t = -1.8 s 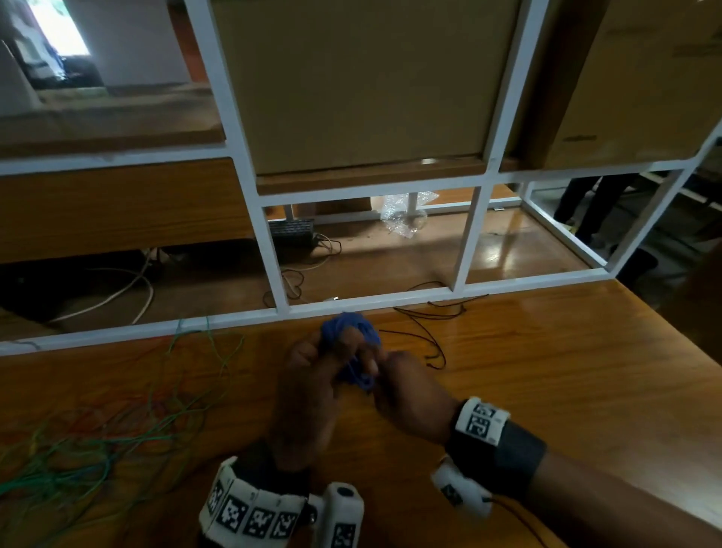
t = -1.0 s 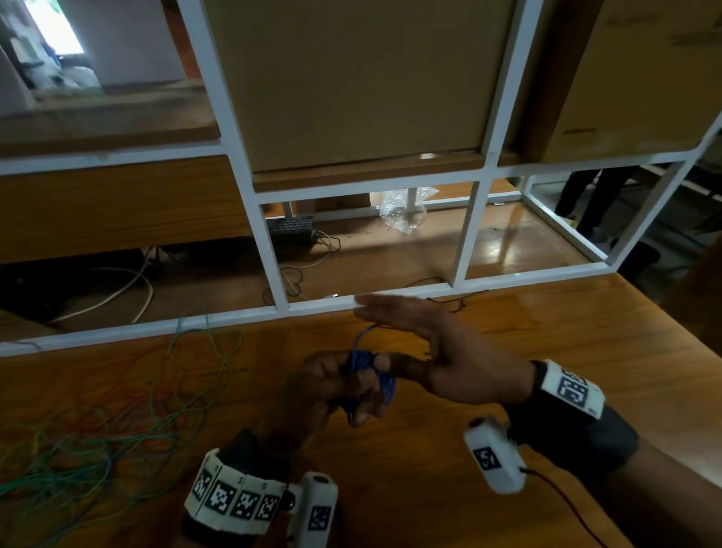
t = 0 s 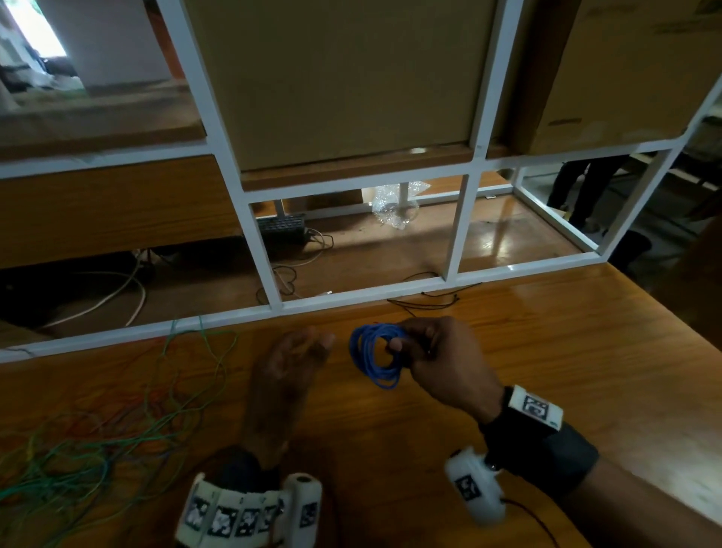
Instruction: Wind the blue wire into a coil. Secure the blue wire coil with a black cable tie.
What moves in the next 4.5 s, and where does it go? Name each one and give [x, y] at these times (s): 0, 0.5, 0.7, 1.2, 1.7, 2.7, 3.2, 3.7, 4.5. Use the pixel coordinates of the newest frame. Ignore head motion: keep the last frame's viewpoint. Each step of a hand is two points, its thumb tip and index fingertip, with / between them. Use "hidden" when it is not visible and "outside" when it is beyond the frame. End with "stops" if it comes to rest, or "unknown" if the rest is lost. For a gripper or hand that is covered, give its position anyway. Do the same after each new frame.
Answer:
blue wire coil: [377, 354] [378, 363] [375, 344] [399, 350] [384, 368] [390, 381] [362, 369] [365, 374] [378, 359]
left hand: [334, 342]/[324, 326] [371, 337]/[383, 334] [355, 326]/[367, 314] [378, 336]/[377, 322] [383, 353]/[390, 353] [384, 362]/[386, 367] [356, 355]/[354, 359] [363, 359]/[358, 365] [371, 342]/[376, 339]
right hand: [393, 338]/[392, 353] [397, 342]/[403, 328] [408, 346]/[390, 328] [401, 349]/[394, 331] [389, 355]/[384, 332] [402, 364]/[394, 343] [423, 315]/[423, 326] [371, 338]/[360, 335] [393, 320]/[385, 301]

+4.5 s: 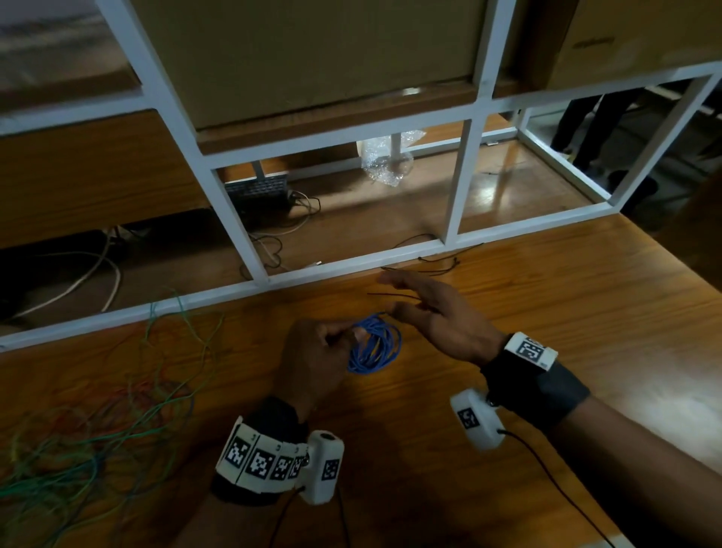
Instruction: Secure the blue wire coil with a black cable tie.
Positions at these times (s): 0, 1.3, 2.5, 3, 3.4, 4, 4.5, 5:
blue wire coil: [372, 345] [366, 351] [343, 330] [358, 346] [374, 353] [390, 348] [385, 348] [385, 344]
black cable tie: hidden hidden [413, 320] [379, 365] [375, 365] [392, 368] stops
left hand: [363, 326]/[369, 322] [357, 335]/[365, 337] [335, 320]/[342, 322] [346, 333]/[345, 325] [363, 341]/[365, 333] [375, 340]/[377, 328] [375, 348]/[355, 324] [377, 346]/[365, 328]
right hand: [387, 302]/[377, 279] [392, 309]/[393, 301] [425, 316]/[421, 328] [387, 361]/[387, 376] [387, 362]/[379, 364] [393, 353]/[386, 350] [386, 356]/[381, 354] [390, 360]/[380, 355]

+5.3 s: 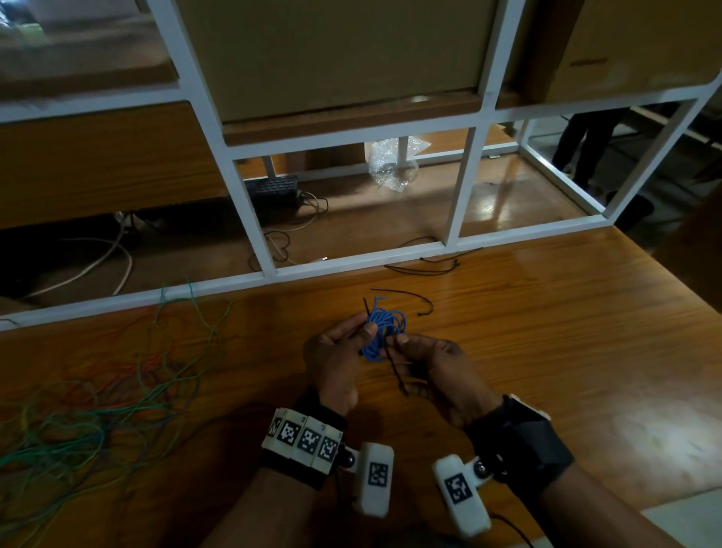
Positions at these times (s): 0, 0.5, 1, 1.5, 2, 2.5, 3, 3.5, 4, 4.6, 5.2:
blue wire coil: [384, 331] [364, 342] [361, 357] [375, 380] [385, 381] [387, 382] [385, 370] [388, 371] [388, 368] [386, 362] [401, 362]
black cable tie: [387, 350] [368, 359] [366, 381] [388, 383] [395, 378] [397, 379] [396, 373] [400, 373] [399, 370] [394, 359] [402, 335]
left hand: [373, 328]/[366, 315] [354, 335]/[347, 325] [352, 351]/[339, 342] [371, 374]/[363, 359] [380, 372]/[372, 355] [382, 370]/[378, 354] [382, 364]/[379, 347] [384, 363]/[383, 346] [383, 361]/[384, 343] [386, 356]/[382, 333] [396, 351]/[393, 326]
right hand: [402, 337]/[389, 340] [416, 399]/[421, 386] [385, 410]/[391, 401] [396, 361]/[391, 352] [401, 359]/[392, 352] [405, 357]/[397, 355] [403, 356]/[395, 351] [406, 355]/[397, 346] [405, 353]/[397, 345] [399, 352]/[390, 345] [406, 312]/[407, 321]

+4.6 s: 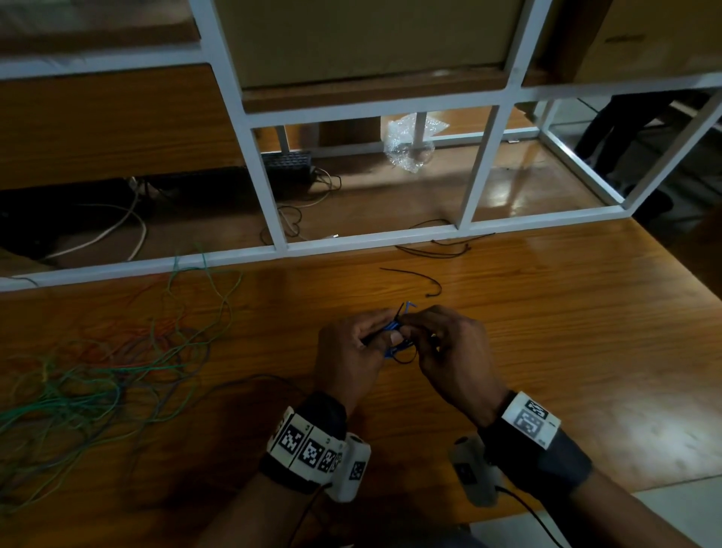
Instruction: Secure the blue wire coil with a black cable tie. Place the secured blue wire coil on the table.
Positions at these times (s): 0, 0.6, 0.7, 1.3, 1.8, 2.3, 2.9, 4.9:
blue wire coil: [395, 336] [410, 337] [410, 341] [417, 358] [419, 360] [431, 366] [519, 322] hidden
black cable tie: [403, 333] [413, 310] [414, 302] [429, 309] [427, 313] [441, 316] [483, 269] hidden
left hand: [396, 330]/[392, 308] [406, 325]/[403, 302] [406, 329]/[404, 306] [414, 345]/[412, 323] [416, 342]/[414, 321] [427, 353]/[420, 336] [507, 300]/[500, 298] unknown
right hand: [408, 327]/[400, 320] [418, 288]/[418, 296] [423, 276]/[424, 287] [452, 242]/[447, 257] [445, 250]/[444, 261] [457, 253]/[455, 262] [541, 305]/[534, 293] unknown

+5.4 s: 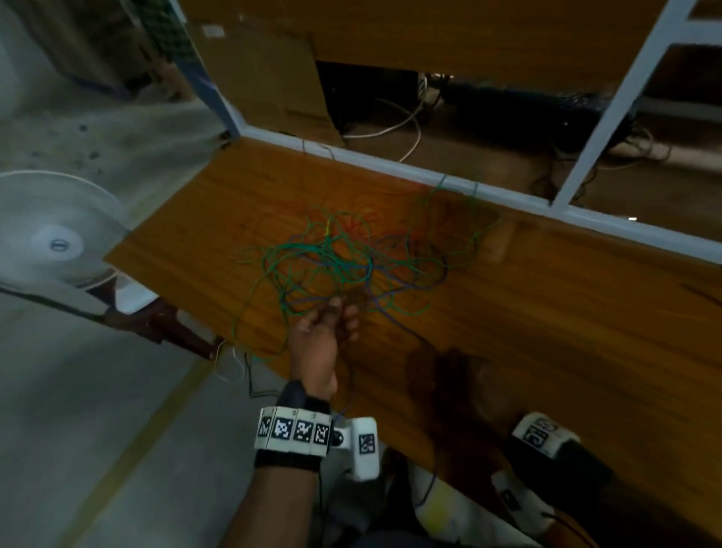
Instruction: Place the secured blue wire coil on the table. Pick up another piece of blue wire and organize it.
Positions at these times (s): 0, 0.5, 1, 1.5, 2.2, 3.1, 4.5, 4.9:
long loose blue wire: [430, 299] [466, 298] [479, 311] [470, 352] [451, 307] [521, 306] outside outside

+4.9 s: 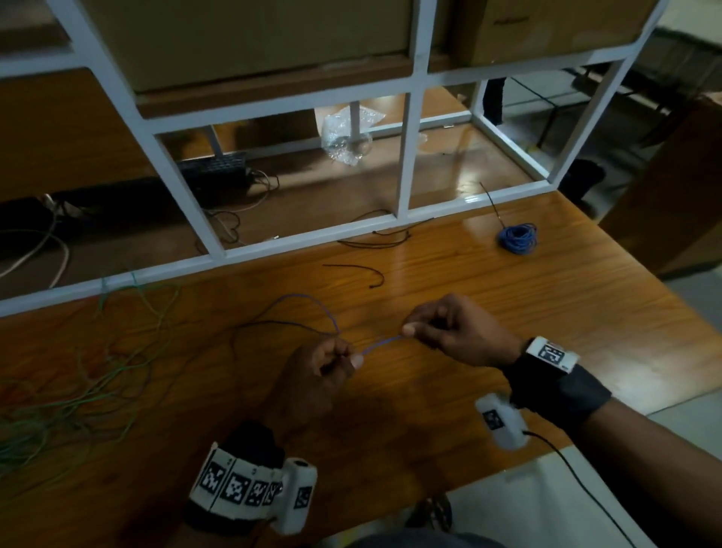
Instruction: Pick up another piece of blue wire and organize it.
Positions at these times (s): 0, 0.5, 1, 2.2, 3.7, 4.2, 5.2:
long loose blue wire: [336, 328] [279, 312] [352, 339] [292, 349] [292, 335] [377, 269] [265, 299]
left hand: [362, 356]/[357, 363] [372, 349]/[371, 360] [304, 359]/[312, 365] [235, 368]/[242, 372] [220, 355]/[231, 355] [284, 332]/[289, 337] [162, 388]/[169, 375]
right hand: [405, 324]/[413, 342] [391, 365]/[383, 339] [425, 322]/[416, 305] [364, 336]/[338, 330] [367, 325]/[349, 333] [331, 340]/[316, 338] [342, 284]/[334, 287]

